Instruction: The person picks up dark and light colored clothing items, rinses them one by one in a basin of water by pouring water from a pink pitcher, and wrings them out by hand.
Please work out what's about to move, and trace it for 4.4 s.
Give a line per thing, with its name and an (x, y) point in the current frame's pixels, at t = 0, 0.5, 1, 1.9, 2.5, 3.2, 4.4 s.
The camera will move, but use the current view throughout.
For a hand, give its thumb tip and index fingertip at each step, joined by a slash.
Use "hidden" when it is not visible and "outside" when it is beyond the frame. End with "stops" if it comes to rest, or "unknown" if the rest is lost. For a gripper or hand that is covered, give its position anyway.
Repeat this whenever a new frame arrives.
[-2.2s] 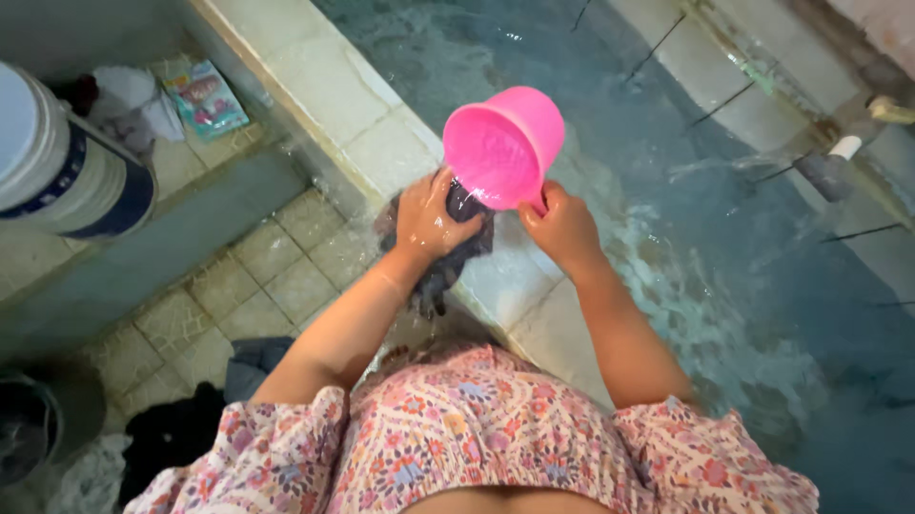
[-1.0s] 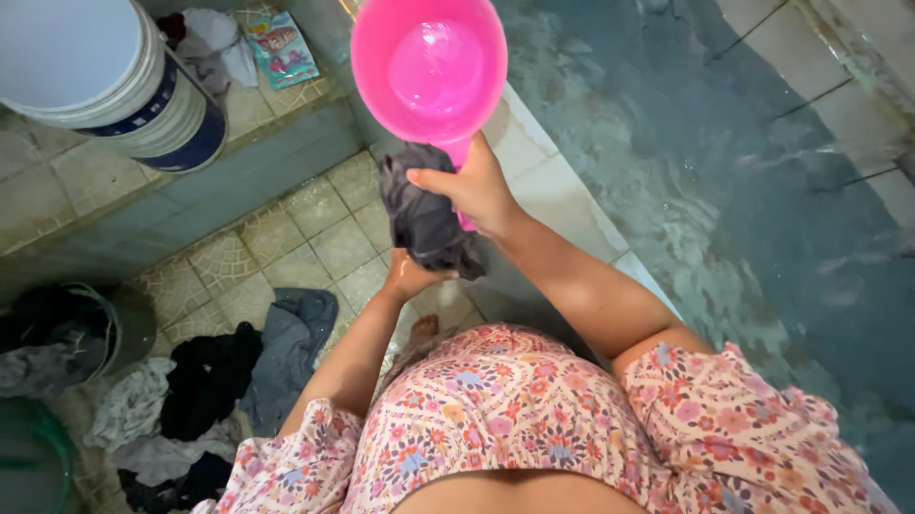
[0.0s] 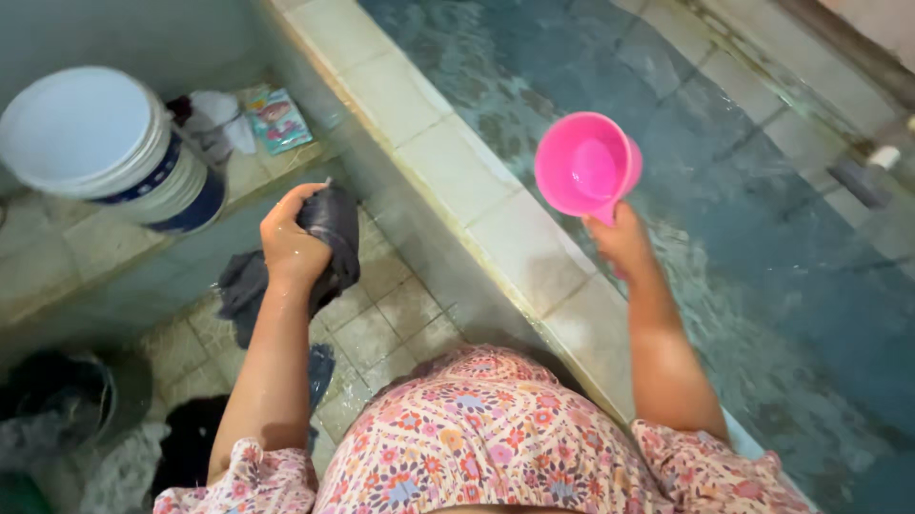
pink plastic water dipper: (588, 166) (647, 284) (601, 215) (530, 167) (522, 152) (709, 237) (545, 162)
dark gray garment: (303, 257) (444, 249) (444, 261) (446, 257) (449, 260) stops
left hand: (315, 221)/(319, 186) (502, 271)/(491, 195) (496, 262)/(486, 214) (505, 260)/(495, 206) (503, 256)/(494, 208) (500, 256)/(493, 211) (503, 270)/(494, 220)
right hand: (588, 215)/(596, 210) (627, 307)/(632, 310) (613, 256)/(613, 264) (537, 220)/(556, 215) (531, 220)/(551, 215) (678, 272)/(694, 270) (559, 214)/(566, 221)

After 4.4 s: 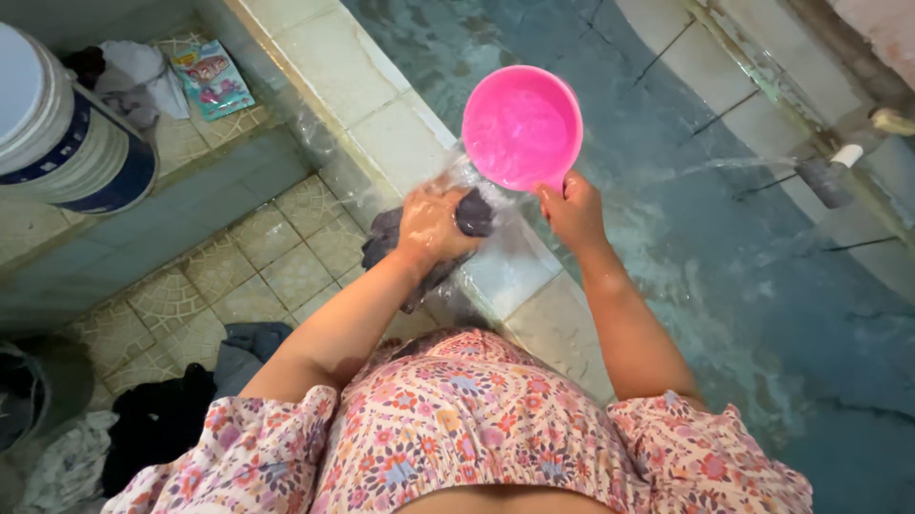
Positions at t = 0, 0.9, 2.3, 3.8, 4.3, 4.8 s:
pink plastic water dipper: (522, 128) (622, 158) (524, 142) (549, 182) (512, 152) (517, 120)
right hand: (537, 185)/(543, 192) (615, 206)/(622, 202) (538, 200)/(548, 197) (562, 225)/(564, 233) (528, 208)/(543, 207) (524, 196)/(541, 197)

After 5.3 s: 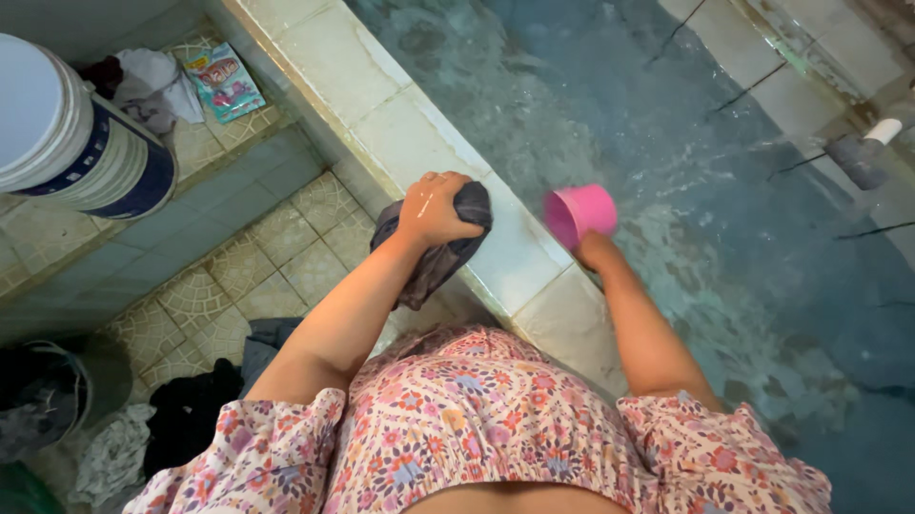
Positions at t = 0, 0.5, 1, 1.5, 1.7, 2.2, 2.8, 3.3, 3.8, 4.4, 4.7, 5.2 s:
pink plastic water dipper: (580, 214) (564, 174) (528, 141) (515, 115) (526, 105) (586, 202) (563, 166) (513, 118) (497, 96) (430, 22) (429, 27) (340, 29)
dark gray garment: (432, 240) (430, 242) (439, 243) (439, 241) (436, 241) (434, 234) (428, 230) (420, 226) (432, 225) (354, 198) (342, 188) (544, 159)
left hand: (476, 229)/(469, 183) (474, 229)/(468, 186) (483, 234)/(467, 196) (480, 233)/(466, 183) (480, 231)/(467, 184) (474, 224)/(458, 183) (465, 241)/(449, 183) (444, 209)/(442, 170) (472, 227)/(438, 158) (330, 186)/(322, 160) (316, 173)/(315, 129) (530, 161)/(512, 98)
right hand: (577, 242)/(582, 240) (580, 218)/(584, 229) (544, 194)/(551, 202) (527, 185)/(540, 181) (531, 182)/(547, 178) (579, 238)/(585, 232) (575, 210)/(579, 219) (525, 175)/(535, 166) (510, 173)/(533, 170) (451, 62)/(449, 66) (418, 78)/(424, 49) (565, 111)/(602, 77)

